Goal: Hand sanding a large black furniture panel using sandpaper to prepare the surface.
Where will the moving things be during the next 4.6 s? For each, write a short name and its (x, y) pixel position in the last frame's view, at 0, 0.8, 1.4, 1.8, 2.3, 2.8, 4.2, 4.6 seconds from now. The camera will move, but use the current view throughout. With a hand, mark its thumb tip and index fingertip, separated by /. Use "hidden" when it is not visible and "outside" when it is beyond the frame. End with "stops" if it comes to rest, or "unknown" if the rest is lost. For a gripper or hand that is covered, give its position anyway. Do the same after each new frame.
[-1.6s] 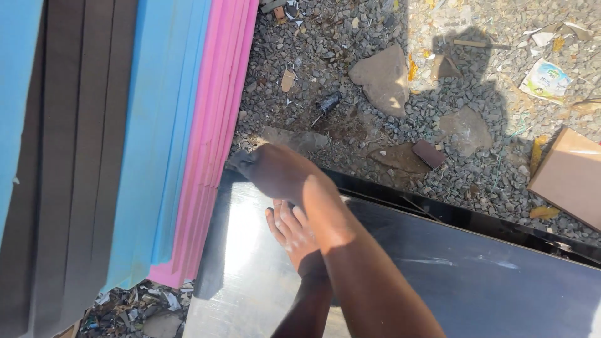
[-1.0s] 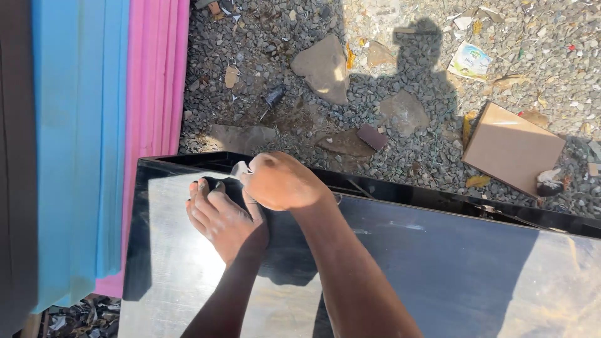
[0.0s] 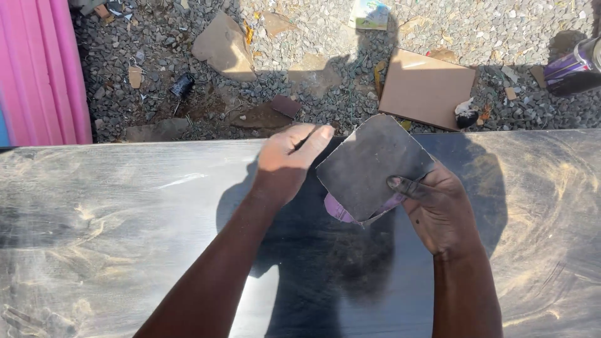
folded black and purple sandpaper: (373, 169) (299, 92) (309, 128) (399, 127) (380, 130) (510, 125) (555, 121) (450, 129)
left hand: (334, 133)/(334, 132) (284, 116)/(285, 107) (286, 138)/(302, 141) (367, 135)/(383, 133) (351, 140)/(361, 134) (479, 130)/(476, 132) (533, 127)/(522, 124) (470, 155)/(451, 127)
right hand: (395, 178)/(392, 158) (407, 149)/(413, 131) (396, 146)/(416, 123) (394, 146)/(415, 127) (402, 148)/(426, 123) (574, 162)/outside (567, 166)/(591, 153) (564, 169)/(591, 154)

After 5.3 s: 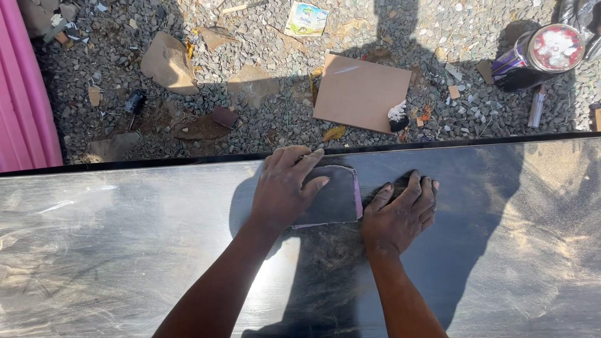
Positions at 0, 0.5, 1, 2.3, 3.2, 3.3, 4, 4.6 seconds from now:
left hand: (326, 178)/(319, 155) (269, 162)/(255, 162) (270, 160)/(256, 166) (265, 158)/(255, 164) (267, 158)/(255, 165) (268, 159)/(256, 165) (268, 159)/(256, 165) (263, 158)/(256, 169)

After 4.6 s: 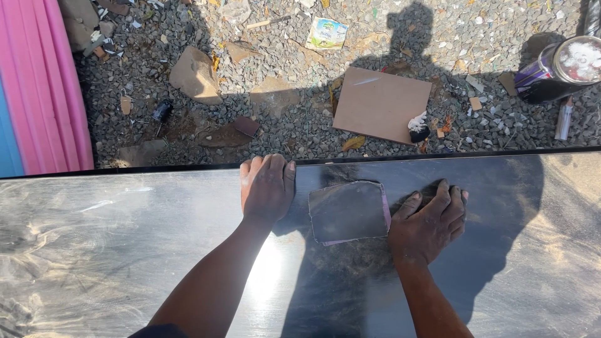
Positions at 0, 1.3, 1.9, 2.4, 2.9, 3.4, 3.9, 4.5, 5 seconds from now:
folded black and purple sandpaper: (348, 212) (348, 212) (348, 212) (348, 212) (345, 212) (330, 267) (361, 218) (400, 205) (436, 194)
left hand: (292, 163)/(283, 174) (295, 165)/(284, 171) (291, 164)/(285, 171) (294, 177)/(288, 162) (259, 208)/(217, 182) (254, 219)/(212, 198) (254, 222)/(219, 197) stops
right hand: (422, 195)/(445, 181) (418, 195)/(443, 182) (416, 195)/(442, 183) (423, 195)/(445, 182) (357, 200)/(365, 179) (332, 254)/(332, 247) (318, 216)/(328, 186) (359, 188)/(387, 171) (417, 190)/(446, 166)

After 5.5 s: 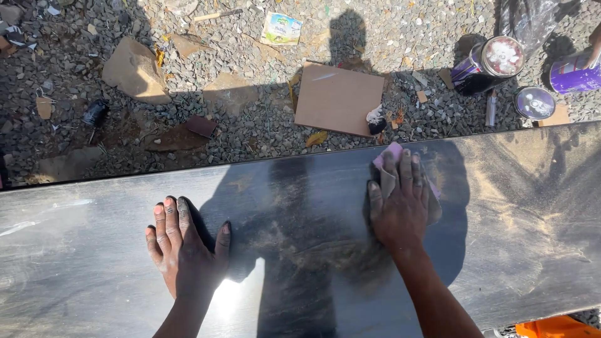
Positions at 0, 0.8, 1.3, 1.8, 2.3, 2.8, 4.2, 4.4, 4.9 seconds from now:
folded black and purple sandpaper: (404, 183) (432, 192) (424, 191) stops
left hand: (226, 227)/(178, 201) (227, 227)/(179, 201) (225, 228)/(179, 201) (340, 179)/(321, 151) (349, 139)/(324, 165) (345, 136)/(323, 158) (343, 137)/(320, 158) (342, 137)/(319, 163) (341, 137)/(319, 156)
right hand: (371, 184)/(388, 153) (401, 192)/(422, 163) (399, 201)/(401, 167) (380, 198)/(393, 169) stops

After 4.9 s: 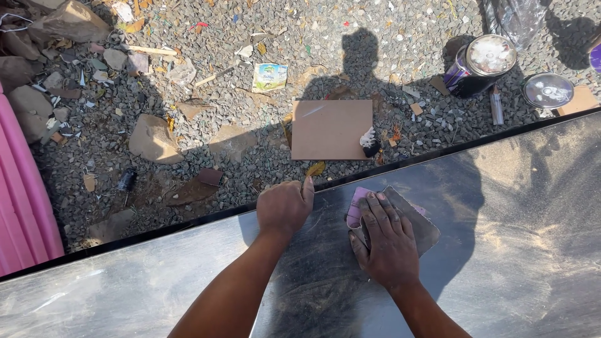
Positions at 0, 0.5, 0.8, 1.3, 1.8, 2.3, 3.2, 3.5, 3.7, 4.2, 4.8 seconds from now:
folded black and purple sandpaper: (393, 222) (394, 221) (394, 221) (393, 222) (396, 222) (432, 223) (544, 198) (557, 193) (599, 177) (571, 182) (584, 162)
left hand: (310, 180)/(297, 199) (308, 181)/(300, 193) (311, 181)/(298, 199) (309, 181)/(298, 198) (308, 179)/(301, 192) (344, 196)/(333, 191) (484, 161)/(461, 153) (491, 160)/(459, 154) (494, 161)/(459, 153) (498, 163)/(458, 154) (500, 165)/(456, 154)
right hand: (352, 236)/(362, 202) (353, 234)/(362, 202) (352, 236)/(362, 207) (354, 235)/(362, 202) (355, 234)/(364, 202) (410, 244)/(399, 213) (530, 219)/(524, 184) (541, 212)/(532, 179) (555, 202)/(552, 176) (548, 194)/(540, 181) (557, 194)/(543, 178)

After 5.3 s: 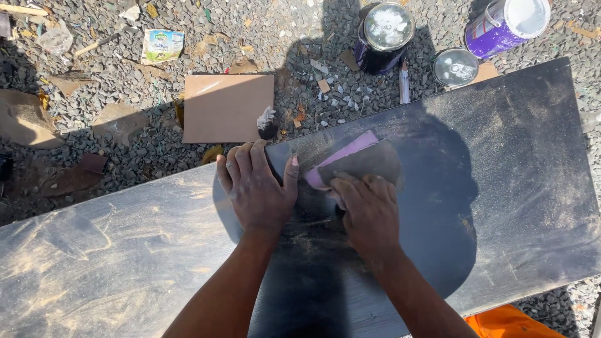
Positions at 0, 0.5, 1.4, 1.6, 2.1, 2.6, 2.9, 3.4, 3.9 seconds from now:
folded black and purple sandpaper: (357, 166) (416, 178) (413, 171) (408, 164) (317, 185) (219, 197) (265, 196) (330, 231) (279, 295)
left hand: (295, 159)/(260, 144) (286, 160)/(262, 143) (282, 159)/(265, 141) (256, 186)/(230, 157) (121, 240)/(74, 231) (111, 253)/(91, 228) (95, 262)/(79, 231) (202, 315)/(174, 288) outside
right hand: (352, 190)/(343, 175) (389, 192)/(387, 170) (371, 177)/(398, 141) (365, 167)/(393, 134) (281, 191)/(304, 156) (185, 212)/(192, 180) (220, 189)/(258, 154) (297, 229)/(319, 196) (246, 309)/(258, 267)

